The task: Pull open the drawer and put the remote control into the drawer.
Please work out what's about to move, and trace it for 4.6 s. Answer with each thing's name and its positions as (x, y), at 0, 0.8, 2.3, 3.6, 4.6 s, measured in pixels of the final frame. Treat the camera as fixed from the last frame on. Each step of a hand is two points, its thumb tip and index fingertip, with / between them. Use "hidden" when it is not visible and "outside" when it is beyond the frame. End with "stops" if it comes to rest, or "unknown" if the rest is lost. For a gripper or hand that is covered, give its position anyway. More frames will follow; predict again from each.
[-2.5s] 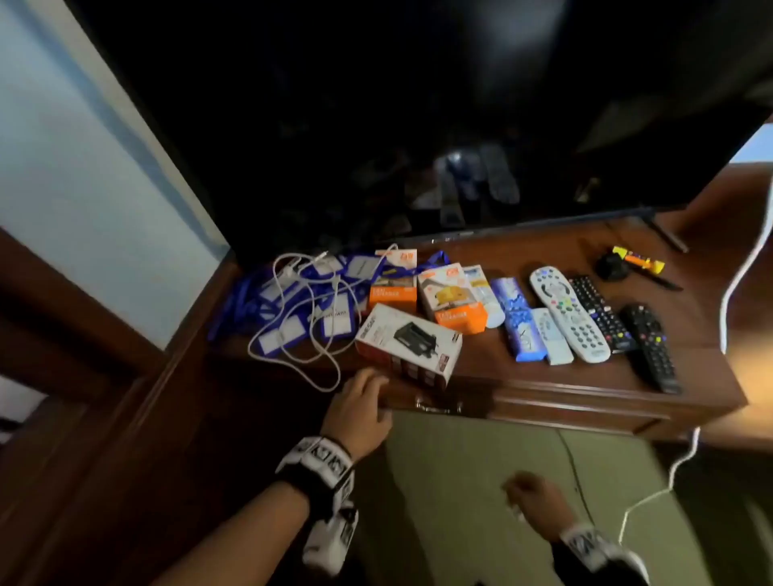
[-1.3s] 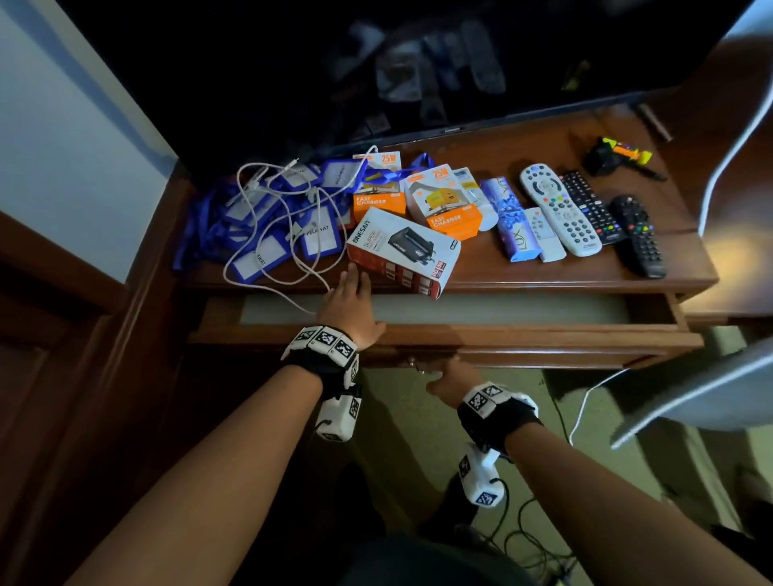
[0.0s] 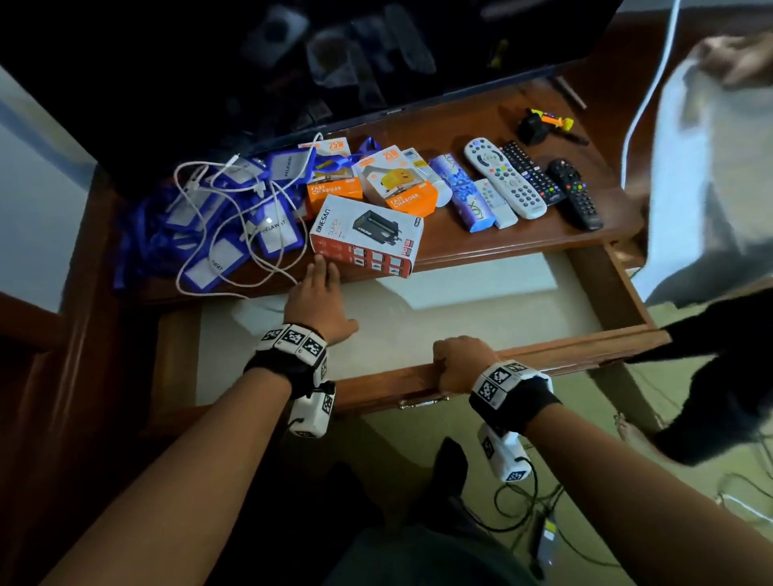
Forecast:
wooden drawer: (399, 332) (392, 384) stops
rectangular black remote: (531, 172) (531, 172) (576, 171) (583, 317) (573, 337)
rounded black remote: (575, 193) (575, 193) (607, 191) (611, 315) (593, 321)
left hand: (358, 319)/(329, 261) (350, 318)/(333, 275) (583, 214)/(569, 205) (578, 348)/(540, 313) (550, 358)/(523, 323)
right hand: (442, 379)/(438, 366) (454, 415)/(469, 422) (590, 232)/(594, 212) (585, 342)/(596, 313) (565, 334)/(556, 303)

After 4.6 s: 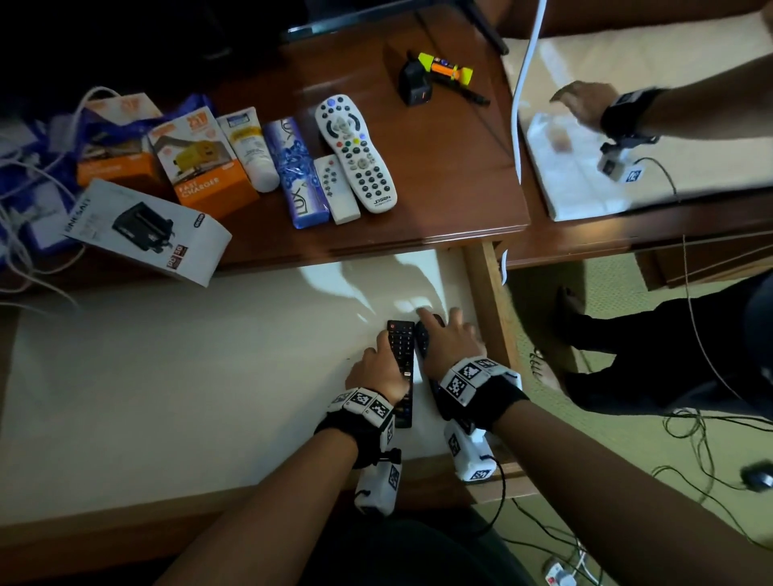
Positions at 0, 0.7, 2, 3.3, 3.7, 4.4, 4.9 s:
rectangular black remote: (400, 370) (440, 398) stops
rounded black remote: (429, 350) (478, 389) (469, 383) stops
small white remote: (337, 188) (337, 188) (335, 186) (372, 247) (373, 334) (363, 360) (369, 378)
large white remote: (356, 153) (356, 153) (356, 152) (455, 265) (413, 348) (395, 379) (396, 383)
left hand: (404, 377)/(387, 332) (436, 403)/(427, 338) (360, 247)/(352, 199) (374, 285)/(367, 240) (374, 366)/(363, 330) (368, 395)/(349, 338) (375, 391)/(358, 347)
right hand: (424, 351)/(421, 313) (456, 368)/(453, 342) (380, 240)/(371, 197) (441, 311)/(459, 275) (394, 348)/(417, 353) (380, 392)/(404, 335) (395, 376)/(378, 319)

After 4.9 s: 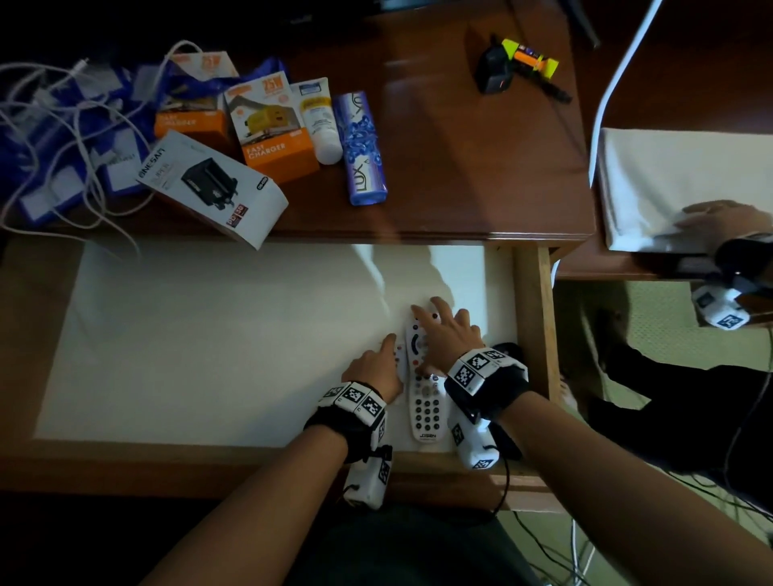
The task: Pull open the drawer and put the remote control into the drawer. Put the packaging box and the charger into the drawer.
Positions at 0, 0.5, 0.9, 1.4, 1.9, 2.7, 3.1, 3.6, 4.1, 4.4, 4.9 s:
small white remote: (397, 365) (410, 396) (408, 415) stops
large white remote: (425, 375) (438, 387) (438, 387) (422, 371) stops
blue Lux soap bar: (365, 176) (365, 176) (365, 176) (365, 176) (363, 165) (389, 132) (404, 192) (421, 359) (378, 424) stops
blue Lux soap bar: (355, 120) (355, 120) (355, 120) (355, 120) (355, 120) (355, 120) (392, 163) (399, 314) (357, 345) (371, 353) (382, 370)
left hand: (402, 379)/(391, 332) (416, 397)/(409, 371) (423, 418)/(413, 380) (392, 318)/(390, 304) (326, 166)/(335, 126) (339, 176)/(331, 133) (374, 196)/(390, 127) (372, 337)/(396, 280) (348, 367)/(343, 320) (353, 379)/(357, 333) (356, 411)/(354, 370)
right hand: (424, 368)/(415, 308) (441, 380)/(430, 320) (434, 372)/(428, 322) (417, 290)/(420, 288) (345, 190)/(356, 143) (367, 145)/(348, 112) (394, 212)/(382, 169) (394, 379)/(412, 339) (367, 399)/(367, 385) (377, 377)/(382, 373) (381, 369)/(369, 343)

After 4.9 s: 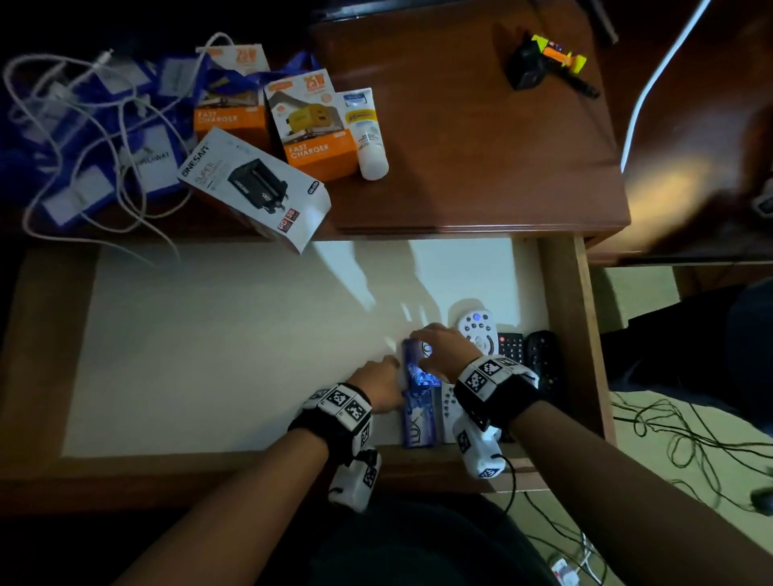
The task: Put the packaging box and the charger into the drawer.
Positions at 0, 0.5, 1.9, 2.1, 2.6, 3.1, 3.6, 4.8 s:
black charger plug: (524, 66) (524, 66) (526, 65) (520, 69) (498, 130) (488, 202) (486, 293) (488, 277)
yellow glue stick and black pen: (559, 58) (559, 58) (549, 54) (544, 56) (545, 103) (552, 195) (528, 297) (520, 280)
left hand: (406, 405)/(395, 366) (422, 417)/(406, 367) (522, 103)/(545, 49) (521, 101)/(537, 57) (509, 133)/(509, 120) (507, 207)/(502, 190) (502, 304)/(497, 282) (496, 289)/(496, 261)
right hand: (426, 362)/(409, 338) (436, 365)/(420, 342) (558, 74)/(563, 29) (549, 71)/(551, 36) (553, 113)/(543, 104) (557, 215)/(551, 187) (533, 321)/(532, 297) (517, 308)/(518, 293)

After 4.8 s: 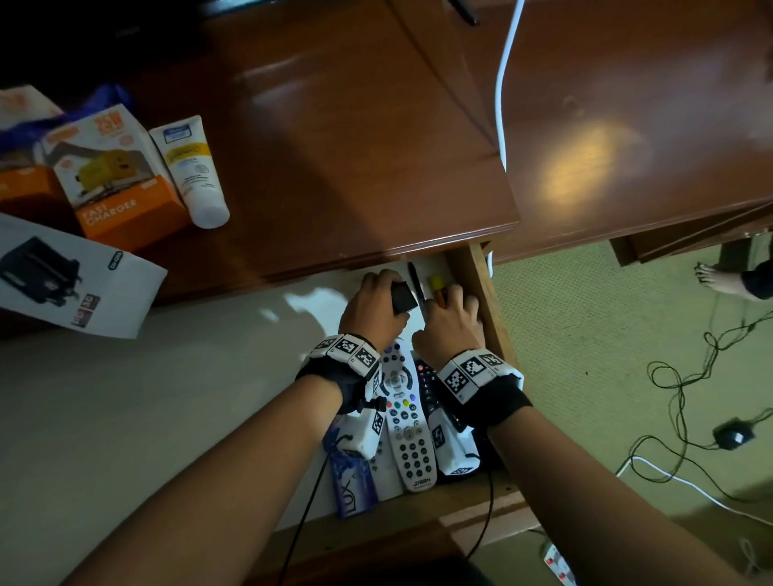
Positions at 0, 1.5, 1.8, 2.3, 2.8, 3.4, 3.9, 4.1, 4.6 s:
black charger plug: (401, 296) (433, 303) stops
yellow glue stick and black pen: (434, 294) (445, 279) (451, 291) stops
orange and white charger box: (111, 178) (111, 178) (111, 178) (105, 167) (202, 177) (224, 313) (227, 415) (215, 421) (218, 426)
white cream tube: (192, 170) (192, 170) (192, 170) (195, 165) (271, 184) (285, 204) (297, 398) (286, 398) (279, 419)
left hand: (403, 314)/(398, 282) (346, 339)/(343, 318) (216, 280)/(212, 260) (161, 200)/(117, 150) (254, 217)/(229, 178) (260, 387)/(214, 331) (248, 477)/(193, 409) (241, 479)/(191, 421) (248, 471)/(199, 418)
right hand: (426, 333)/(428, 313) (447, 314)/(470, 285) (327, 272)/(337, 244) (211, 264)/(177, 195) (268, 234)/(281, 229) (283, 270)/(310, 213) (280, 469)/(293, 438) (268, 462)/(300, 417) (267, 452)/(289, 394)

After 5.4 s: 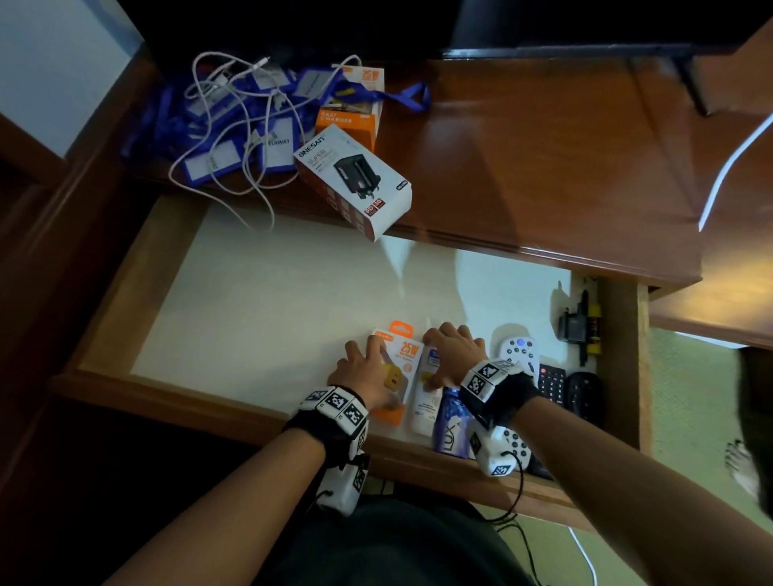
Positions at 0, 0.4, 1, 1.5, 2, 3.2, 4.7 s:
orange and white charger box: (393, 375) (392, 385) (389, 392) (385, 384) stops
white Onesam charger box: (354, 180) (354, 180) (354, 180) (354, 180) (353, 176) (299, 165) (277, 309)
orange and white charger box: (351, 105) (351, 105) (351, 105) (351, 105) (351, 105) (399, 154) (331, 333)
left hand: (402, 406)/(380, 351) (398, 419)/(380, 335) (378, 419)/(383, 338) (387, 367)/(366, 306) (375, 219)/(368, 176) (313, 209)/(299, 182) (296, 343)/(284, 312)
right hand: (424, 386)/(425, 341) (422, 386)/(429, 344) (436, 381)/(449, 355) (424, 314)/(430, 308) (386, 143)/(382, 142) (361, 166)/(404, 138) (312, 338)/(351, 313)

